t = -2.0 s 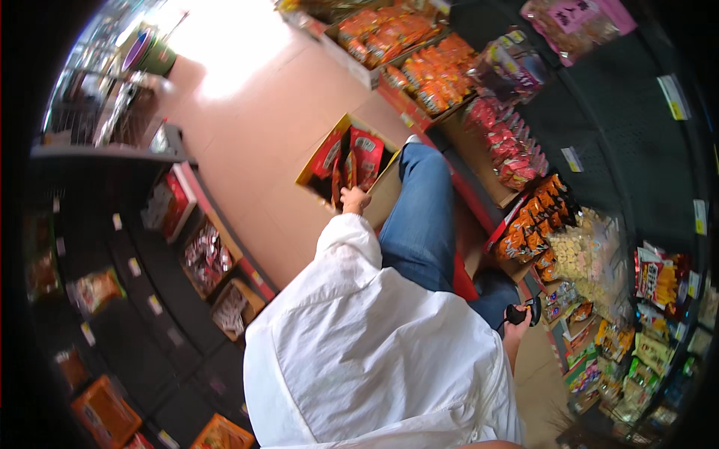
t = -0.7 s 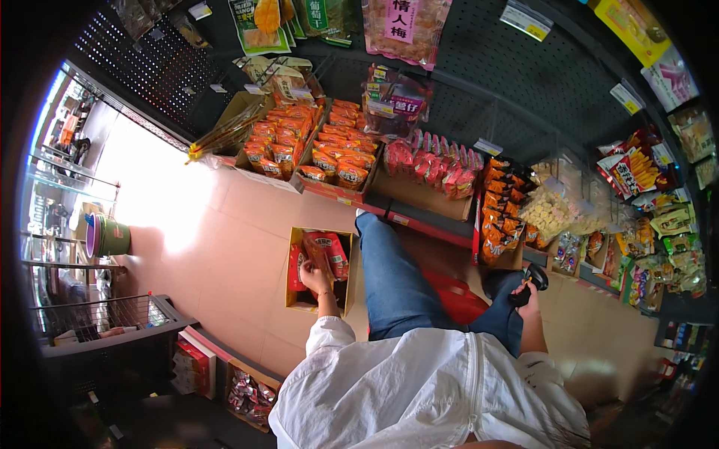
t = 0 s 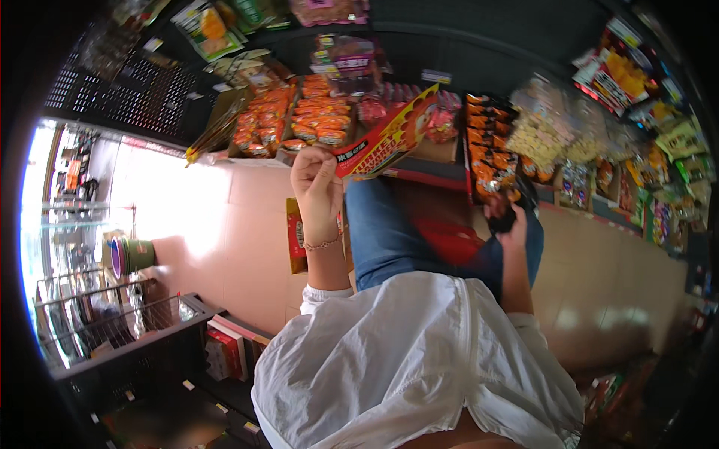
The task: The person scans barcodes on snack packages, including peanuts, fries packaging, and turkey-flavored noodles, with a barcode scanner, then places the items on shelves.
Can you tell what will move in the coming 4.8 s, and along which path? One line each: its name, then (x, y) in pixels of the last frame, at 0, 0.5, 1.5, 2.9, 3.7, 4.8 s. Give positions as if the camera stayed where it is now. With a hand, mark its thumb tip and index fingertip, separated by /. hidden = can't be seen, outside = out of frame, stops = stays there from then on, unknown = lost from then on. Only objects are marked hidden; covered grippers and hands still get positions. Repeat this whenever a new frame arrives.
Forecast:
black handheld barcode scanner: (506, 213) (533, 183) (474, 194) (515, 179) (558, 182) (550, 178)
red and yellow turkey noodle bag: (388, 137) (476, 136) (489, 135) (419, 112) (437, 117) (472, 138)
left hand: (331, 156)/(326, 154) (384, 119)/(379, 109) (425, 159)/(464, 157) (417, 160)/(418, 138) (421, 174)/(419, 146) (428, 173)/(441, 155)
right hand: (514, 206)/(507, 195) (528, 200)/(515, 188) (493, 214)/(501, 190) (505, 213)/(506, 206) (535, 200)/(541, 177) (523, 204)/(530, 189)

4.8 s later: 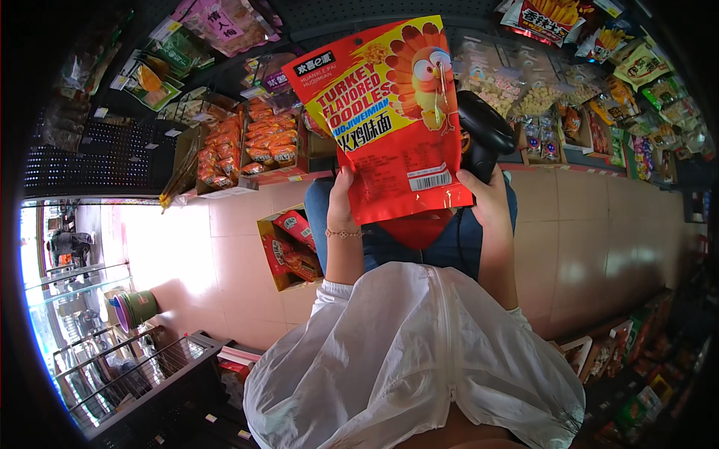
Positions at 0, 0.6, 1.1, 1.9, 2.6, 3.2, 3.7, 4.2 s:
black handheld barcode scanner: (483, 137) (483, 137) (487, 135) (466, 143) (482, 188) (470, 194) (477, 182) (465, 162)
red and yellow turkey noodle bag: (388, 121) (387, 122) (389, 122) (390, 132) (402, 138) (361, 143) (383, 140) (439, 161)
left hand: (348, 169)/(364, 146) (335, 162)/(359, 139) (338, 159)/(367, 137) (345, 155)/(363, 141) (370, 154)/(383, 148) (333, 170)/(355, 145) (367, 151)/(377, 144) (430, 165)/(430, 153)
right hand: (458, 172)/(465, 155) (460, 169)/(465, 153) (461, 166)/(470, 150) (449, 163)/(449, 151) (483, 183)/(479, 181) (469, 185)/(467, 187) (479, 180)/(472, 175) (466, 167)/(451, 161)

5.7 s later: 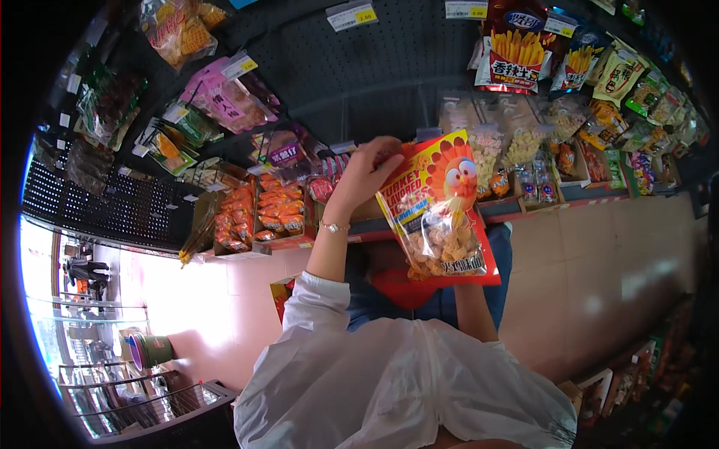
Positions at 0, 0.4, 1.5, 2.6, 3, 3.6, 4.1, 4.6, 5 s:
black handheld barcode scanner: hidden (478, 223) (503, 231) stops
red and yellow turkey noodle bag: (438, 208) (451, 176) (456, 45) (467, 42) (463, 45) (464, 39) (461, 47) (439, 34) (461, 41)
left hand: (397, 160)/(395, 144) (433, 147)/(434, 140) (421, 9)/(415, 2) (424, 2)/outside (424, 4)/outside (423, 5)/(427, 3) (422, 4)/(427, 1) (414, 9)/outside (416, 30)/(417, 10)
right hand: (446, 233)/(433, 228) (470, 233)/(462, 223) (502, 236)/(497, 222) stops

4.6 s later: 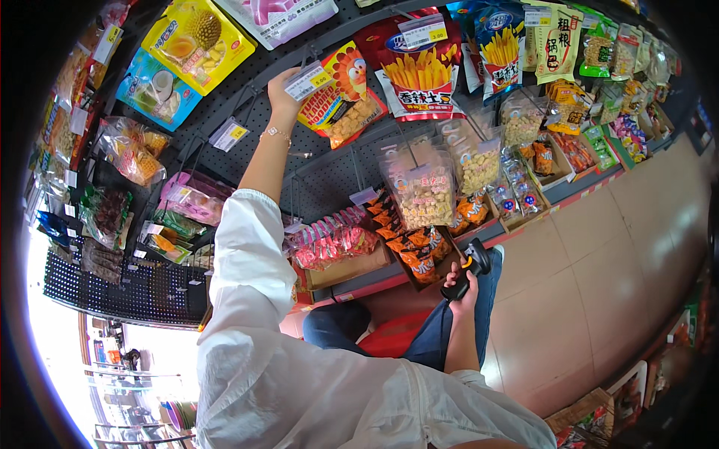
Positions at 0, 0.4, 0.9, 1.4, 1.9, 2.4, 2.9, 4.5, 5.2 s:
black handheld barcode scanner: (469, 267) (471, 267) (468, 273) (470, 273) (475, 268) (467, 271) (466, 272) (451, 281) (447, 286)
red and yellow turkey noodle bag: (337, 97) (353, 98) (337, 108) stops
red and yellow turkey noodle bag: hidden hidden hidden hidden (331, 376) (331, 376) (340, 374) (339, 370) (280, 352)
left hand: (309, 80)/(305, 70) (312, 103)/(306, 84) (314, 209)/(310, 205) (304, 337)/(305, 338) (354, 374)/(353, 375) (336, 376)/(332, 382) (343, 382)/(348, 386) (339, 372)/(341, 376) (265, 357)/(256, 349)
right hand: (469, 272)/(464, 259) (470, 272)/(465, 260) (469, 270)/(463, 264) (473, 266)/(465, 264) (472, 260)/(466, 262) (463, 264)/(459, 266) (458, 264)/(456, 268) (445, 281)/(447, 281) (442, 285)/(443, 287)

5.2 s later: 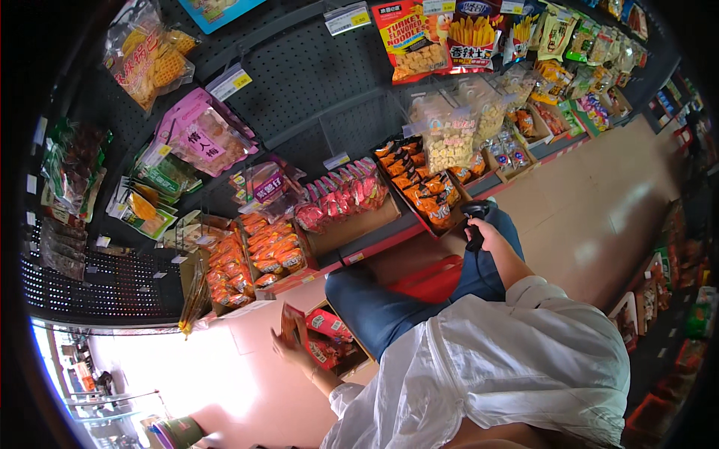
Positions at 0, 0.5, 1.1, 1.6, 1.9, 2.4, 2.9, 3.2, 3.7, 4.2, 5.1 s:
black handheld barcode scanner: (476, 221) (469, 209) (462, 192) (474, 186) (460, 206) (451, 208) (429, 221) (429, 223) (440, 204) stops
red and yellow turkey noodle bag: (294, 329) (382, 204) (414, 230) (422, 201) (408, 217) (350, 219) (322, 229) (323, 230) (332, 228) (352, 218) (357, 217)
left hand: (288, 333)/(275, 325) (326, 232)/(314, 220) (356, 212)/(348, 202) (398, 229)/(375, 221) (424, 235)/(411, 208) (347, 260)/(344, 230) (334, 267)/(325, 239) (335, 267)/(327, 240) (335, 267)/(331, 240) (338, 274)/(340, 240) (339, 277)/(343, 242)
right hand: (472, 220)/(472, 223) (471, 212)/(460, 210) (466, 222)/(452, 218) (483, 211)/(464, 207) (464, 231)/(444, 214) (459, 231)/(438, 218) (440, 246)/(427, 237) (440, 249)/(428, 241) (443, 227)/(432, 219) (449, 225)/(444, 219) (447, 230)/(444, 224)

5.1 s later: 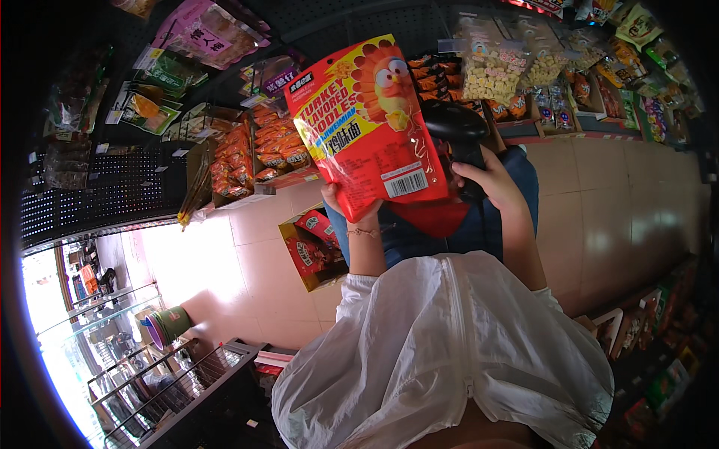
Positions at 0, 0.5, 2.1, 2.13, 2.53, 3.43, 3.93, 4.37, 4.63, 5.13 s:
black handheld barcode scanner: (461, 137) (458, 135) (491, 131) (491, 129) (510, 125) (516, 126) (517, 126) (514, 127) (515, 127) hidden
red and yellow turkey noodle bag: (365, 126) (355, 127) (428, 120) (430, 117) (451, 108) (454, 113) (453, 116) stops
left hand: (325, 189)/(338, 151) (325, 190)/(334, 151) (369, 153)/(396, 142) (371, 154)/(395, 144) (411, 165)/(421, 153) (419, 160)/(421, 152) (421, 160)/(424, 153) (420, 161)/(425, 156) stops
right hand: (455, 166)/(454, 157) (455, 164)/(451, 154) (491, 155)/(475, 129) (492, 153)/(476, 128) (509, 143)/(495, 119) (515, 142)/(502, 121) stops

